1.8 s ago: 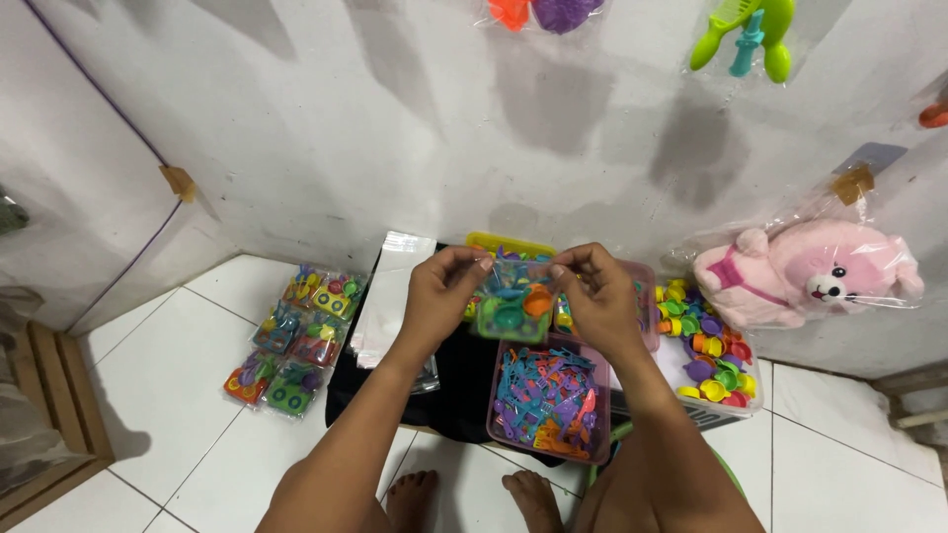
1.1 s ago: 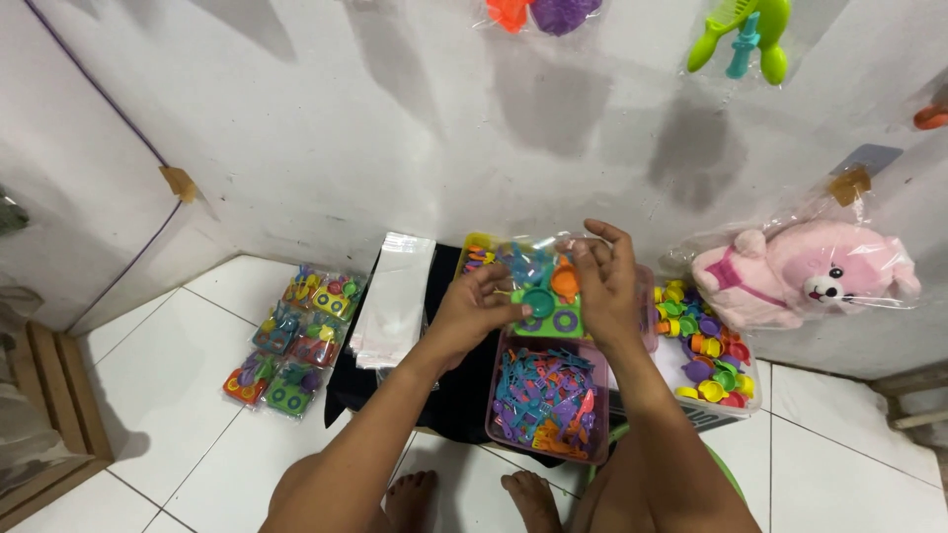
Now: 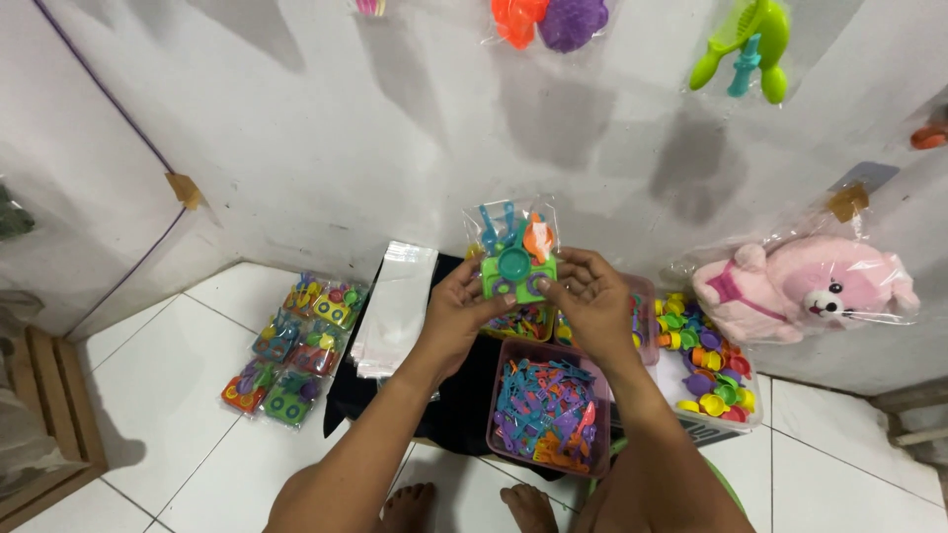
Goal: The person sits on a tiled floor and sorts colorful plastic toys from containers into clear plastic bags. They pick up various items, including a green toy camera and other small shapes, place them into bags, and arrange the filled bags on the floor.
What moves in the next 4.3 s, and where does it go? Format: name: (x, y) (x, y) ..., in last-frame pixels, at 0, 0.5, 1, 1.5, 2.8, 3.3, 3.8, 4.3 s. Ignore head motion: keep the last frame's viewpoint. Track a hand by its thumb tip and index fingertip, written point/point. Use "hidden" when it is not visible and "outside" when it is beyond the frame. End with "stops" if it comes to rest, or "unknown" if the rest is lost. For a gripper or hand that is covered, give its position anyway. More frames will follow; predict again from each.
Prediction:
clear bag filled with toy kitchen set: (515, 255) (525, 240) (528, 242) (408, 183) (291, 295) (301, 282) stops
left hand: (521, 297)/(500, 253) (520, 285)/(512, 268) (519, 284)/(510, 265) (406, 222)/(393, 215) (284, 308)/(271, 310) (295, 291)/(281, 292) (291, 293)/(273, 298) (378, 346)/(361, 338)

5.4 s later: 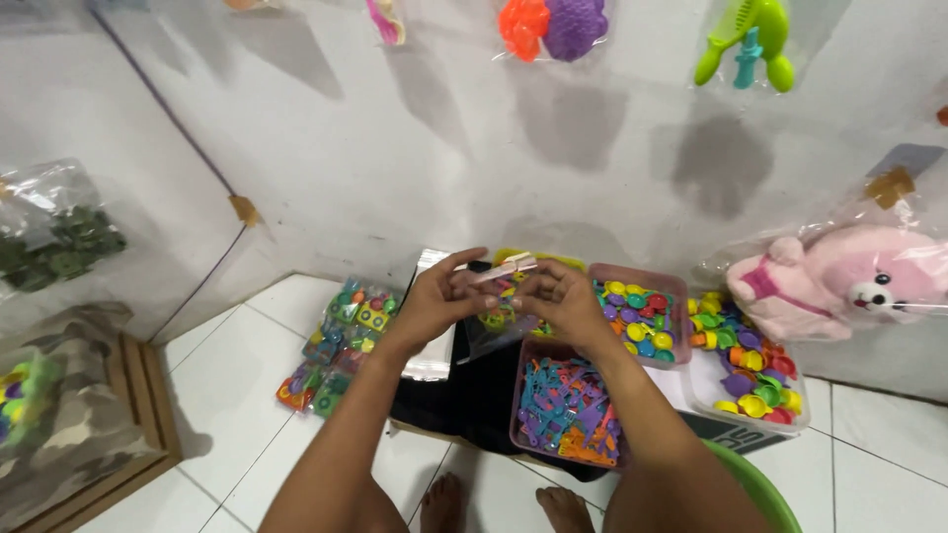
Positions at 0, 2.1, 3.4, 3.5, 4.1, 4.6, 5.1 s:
clear plastic bag: (496, 303) (613, 294) (539, 297) (541, 299) (532, 323) (531, 332) (540, 330)
green toy stove with orange rings: hidden hidden (587, 244) (584, 249) (575, 268) (569, 269) (567, 267)
left hand: (498, 308)/(493, 254) (600, 297)/(593, 279) (544, 294)/(536, 269) (545, 296)/(537, 270) (560, 305)/(552, 283) (567, 301)/(561, 277) (566, 290)/(564, 278)

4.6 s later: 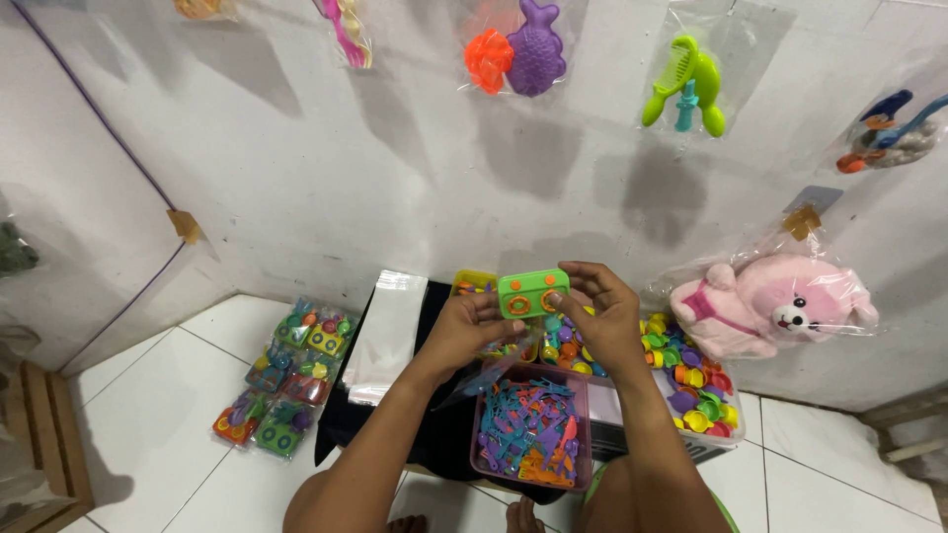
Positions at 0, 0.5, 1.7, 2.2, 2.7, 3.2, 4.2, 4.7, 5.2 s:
clear plastic bag: (496, 355) (505, 353) (514, 341) (512, 343) (521, 350) (522, 350) (518, 355) stops
green toy stove with orange rings: (533, 293) (531, 291) (519, 281) (514, 279) (538, 297) (533, 296) (530, 296) (529, 307) (527, 314)
left hand: (532, 325)/(526, 301) (531, 314)/(528, 301) (514, 289)/(514, 286) (514, 286)/(514, 283) (536, 312)/(531, 295) (535, 308)/(531, 298) (529, 308)/(525, 294) (535, 319)/(531, 300) (526, 304)/(526, 294)
right hand: (549, 298)/(560, 263) (549, 296)/(561, 264) (549, 301)/(558, 273) (542, 305)/(553, 281) (555, 294)/(565, 272) (549, 292)/(560, 273) (549, 299)/(562, 282) (544, 308)/(543, 287) (533, 330)/(533, 295)

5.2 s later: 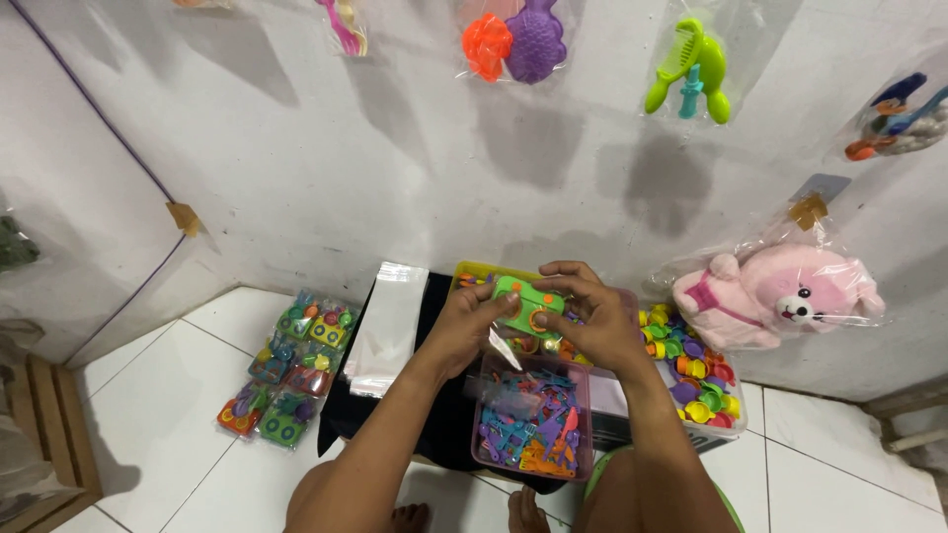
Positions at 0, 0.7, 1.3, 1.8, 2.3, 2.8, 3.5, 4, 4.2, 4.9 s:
clear plastic bag: (514, 348) (506, 328) (505, 320) (518, 315) (520, 312) (528, 309) (519, 309) (523, 306) (526, 307) (537, 278)
green toy stove with orange rings: (527, 306) (515, 315) (507, 319) (521, 311) (518, 304) (528, 312) (521, 311) (520, 316) (517, 318) (537, 300)
left hand: (527, 296)/(527, 286) (505, 278)/(514, 274) (492, 270)/(506, 267) (519, 291)/(523, 278) (527, 302)/(525, 280) (526, 300)/(532, 292) (520, 293)/(517, 288) (523, 295)/(520, 291) (516, 289)/(516, 285) (545, 340)/(540, 313)
right hand: (533, 323)/(534, 288) (528, 316)/(548, 255) (522, 311)/(527, 299) (538, 288)/(541, 292) (537, 293)/(541, 286) (538, 296)/(544, 291) (534, 297)/(541, 299) (539, 294)/(540, 284) (539, 295)/(539, 293) (571, 273)/(571, 277)

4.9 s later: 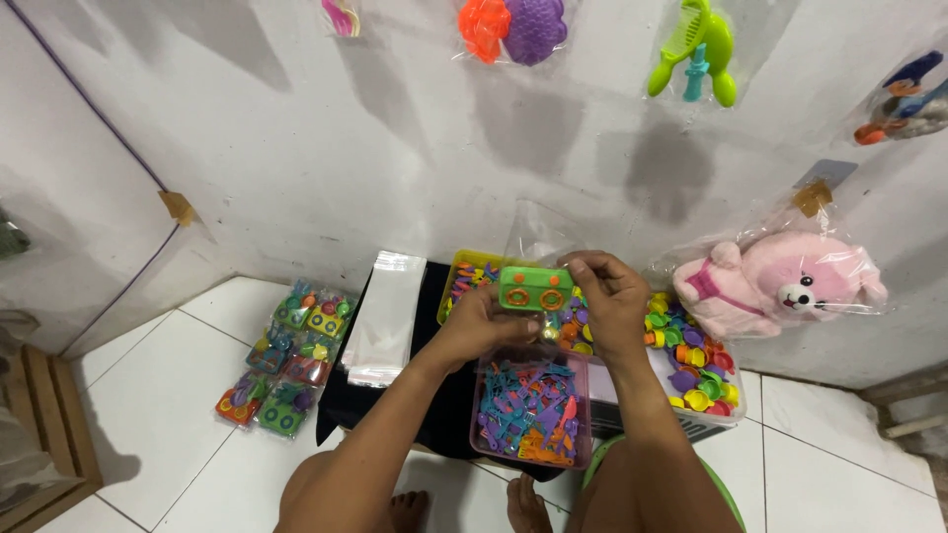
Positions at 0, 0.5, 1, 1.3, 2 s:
clear plastic bag: (535, 266) (537, 280) (533, 281) (536, 280) (532, 290)
green toy stove with orange rings: (535, 289) (538, 309) (535, 306) (531, 309) (524, 315)
left hand: (543, 329)/(538, 301) (540, 316)/(538, 299) (528, 295)/(532, 285) (522, 286)/(529, 281) (513, 283)/(518, 280)
right hand: (570, 261)/(570, 265) (563, 264)/(564, 269) (550, 276)/(554, 275) (544, 279)/(555, 275) (538, 286)/(537, 281)

